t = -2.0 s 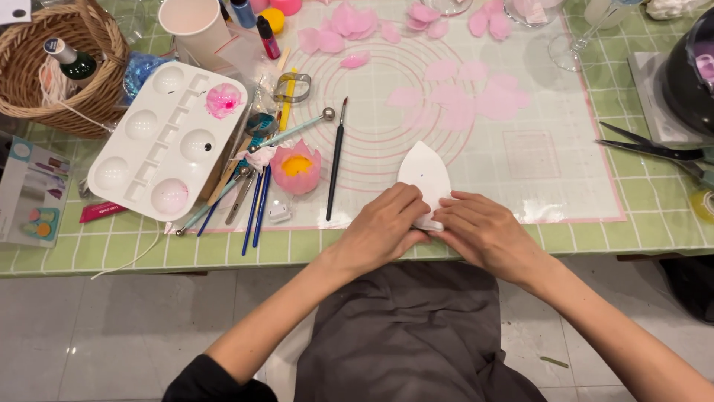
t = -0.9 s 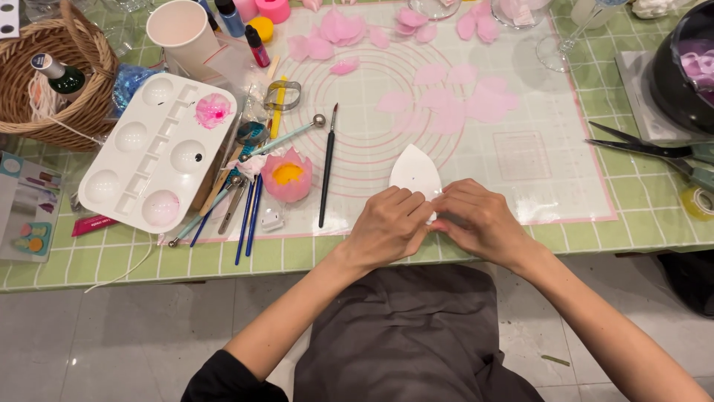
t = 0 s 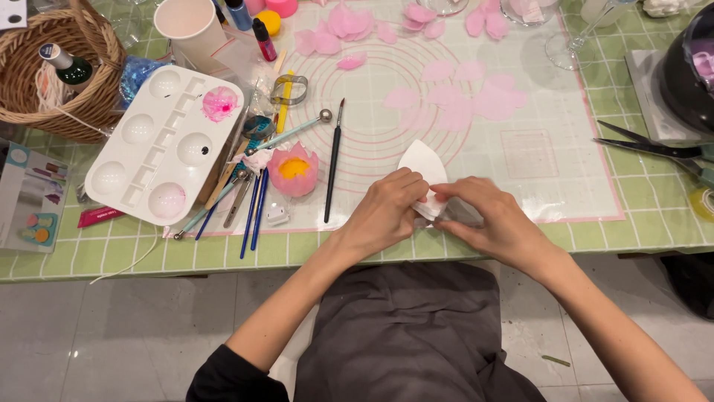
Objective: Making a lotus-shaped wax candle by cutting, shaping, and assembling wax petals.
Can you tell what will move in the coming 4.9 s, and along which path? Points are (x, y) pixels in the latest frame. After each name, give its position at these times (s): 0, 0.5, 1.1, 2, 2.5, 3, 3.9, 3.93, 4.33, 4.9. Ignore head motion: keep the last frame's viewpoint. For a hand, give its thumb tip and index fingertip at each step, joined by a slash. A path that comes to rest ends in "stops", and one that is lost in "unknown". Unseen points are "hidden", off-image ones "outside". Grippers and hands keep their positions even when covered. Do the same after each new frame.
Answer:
white petal veiner mold half: (425, 222) (428, 223) (426, 218) (424, 221) (428, 205) (430, 207) (432, 211) (432, 211) (431, 208) (430, 205)
left hand: (404, 207)/(417, 199) (423, 230)/(422, 190) (400, 206)/(411, 198) (404, 206)/(416, 195) (408, 211)/(417, 182) (405, 200)/(418, 190) (408, 209)/(416, 190) (407, 209)/(416, 189) (409, 206)/(416, 184) (407, 206)/(418, 181)
right hand: (440, 226)/(437, 190) (445, 213)/(436, 197) (439, 214)/(434, 192) (442, 215)/(434, 190) (447, 207)/(434, 189) (450, 205)/(436, 183) (449, 198)/(432, 185) (447, 199)/(432, 185) (448, 203)/(431, 178) (448, 195)/(431, 178)

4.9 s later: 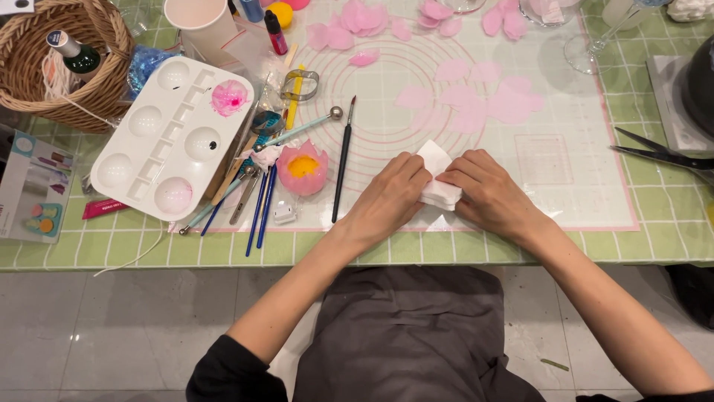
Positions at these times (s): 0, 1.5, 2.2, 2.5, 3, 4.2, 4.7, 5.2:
left hand: (417, 205)/(429, 180) (418, 200)/(420, 191) (438, 213)/(439, 190) (425, 207)/(435, 193) (452, 211)/(431, 190) (407, 195)/(420, 186) (413, 205)/(418, 189) (449, 232)/(446, 200)
right hand: (458, 196)/(442, 178) (456, 202)/(447, 184) (454, 207)/(450, 189) (451, 212)/(450, 190) (447, 210)/(447, 191) (454, 205)/(438, 177) (461, 193)/(439, 178) (452, 200)/(443, 183)

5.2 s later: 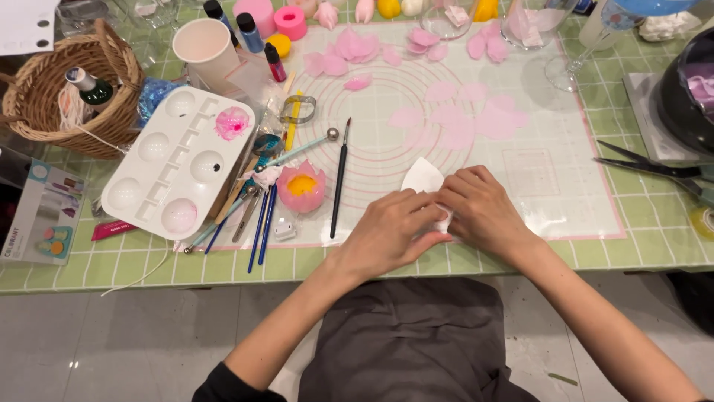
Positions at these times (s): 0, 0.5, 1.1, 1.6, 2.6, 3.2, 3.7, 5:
white petal veiner mold half with a dark speck: (425, 184) (431, 200) (393, 156) (406, 218) (403, 238) stops
white petal veiner mold half: hidden (436, 248) (432, 203) (507, 202) (425, 188) (419, 186) (418, 186) (463, 216)
thin pink wax petal: hidden hidden (432, 207) (508, 195) hidden hidden hidden (435, 202)
left hand: (444, 246)/(440, 215) (434, 234)/(429, 221) (380, 165)/(379, 161) (414, 265)/(412, 245) (407, 215)/(407, 196) (393, 209)/(395, 195) (390, 208)/(391, 197) (422, 197)/(420, 199)
right hand: (447, 215)/(438, 199) (454, 244)/(438, 252) (446, 240)/(434, 230) (526, 232)/(511, 227) (425, 218)/(414, 211) (411, 220)/(401, 212) (409, 220)/(399, 212) (495, 251)/(484, 240)

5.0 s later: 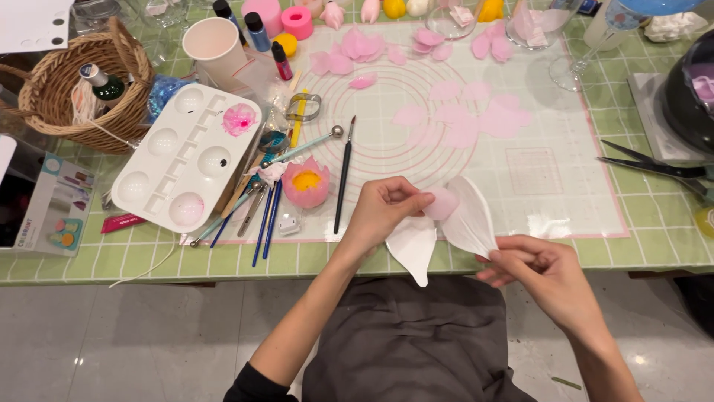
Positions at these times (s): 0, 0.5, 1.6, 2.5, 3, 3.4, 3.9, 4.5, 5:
white petal veiner mold half: (469, 218) (471, 244) stops
thin pink wax petal: (441, 203) (425, 182) (467, 196) (477, 192) (479, 199) (473, 198) (471, 200) (473, 193) (473, 194)
light blue ball tool with large steel tip: (305, 146) (305, 146) (311, 148) (451, 208) (446, 200) (436, 199) (435, 195) (433, 203) (433, 193)
left hand: (427, 198)/(425, 201) (413, 174)/(415, 169) (294, 141)/(295, 141) (447, 217)/(443, 204) (445, 203)/(440, 204) (438, 204)/(429, 198) (429, 197)/(420, 203) (435, 213)/(421, 207) (428, 198)/(422, 199)
right hand: (501, 253)/(489, 242) (503, 267)/(501, 271) (525, 140)/(423, 133) (539, 141)/(438, 129) (540, 152)/(458, 141) (520, 148)/(453, 133) (498, 149)/(457, 143) (532, 145)/(462, 134) (512, 144)/(461, 140)

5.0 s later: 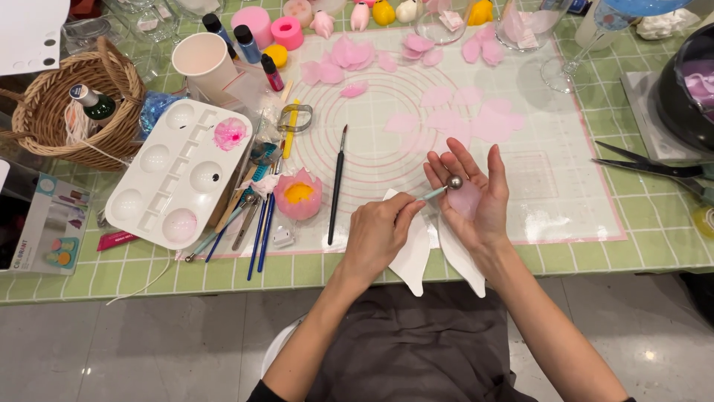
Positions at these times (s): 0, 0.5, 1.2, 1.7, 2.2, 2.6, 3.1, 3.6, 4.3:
thin pink wax petal: (464, 199) (465, 197) (464, 196) (472, 199) (465, 185) (460, 193) (460, 187) (466, 181) (465, 194)
light blue ball tool with large steel tip: (424, 199) (419, 212) (424, 214) (428, 216) (425, 206) (423, 217) (436, 217) (438, 210) (429, 199)
left hand: (419, 204)/(414, 204) (421, 219)/(414, 214) (427, 220)/(420, 217) (423, 217)/(418, 221) (419, 209)/(416, 211) (423, 223)/(416, 214) (439, 221)/(432, 218) (436, 212)/(427, 221) (422, 200)/(418, 205)
right hand: (501, 147)/(450, 144) (503, 148)/(458, 144) (504, 146)/(455, 140) (500, 146)/(451, 141) (472, 175)/(453, 142) (460, 169)/(451, 151) (498, 146)/(439, 138) (506, 145)/(446, 136) (509, 146)/(439, 141)

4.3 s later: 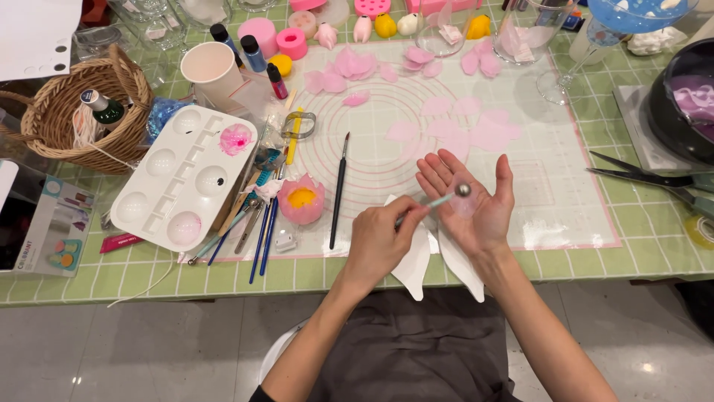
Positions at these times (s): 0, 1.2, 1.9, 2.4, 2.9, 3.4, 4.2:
thin pink wax petal: (464, 202) (444, 217) (426, 235) (427, 243) (429, 246) (429, 225) (433, 224)
light blue ball tool with large steel tip: (431, 205) (359, 206) stops
left hand: (423, 207)/(419, 212) (412, 207)/(408, 191) (404, 229)/(414, 212) (411, 233)/(414, 224) (407, 232)/(413, 227) (403, 217)/(414, 200) (421, 217)/(412, 181)
right hand: (507, 156)/(440, 151) (483, 168)/(416, 162) (436, 226)/(412, 234) (433, 234)/(410, 241) (437, 231)/(409, 241) (446, 216)/(412, 221) (436, 226)/(424, 197)

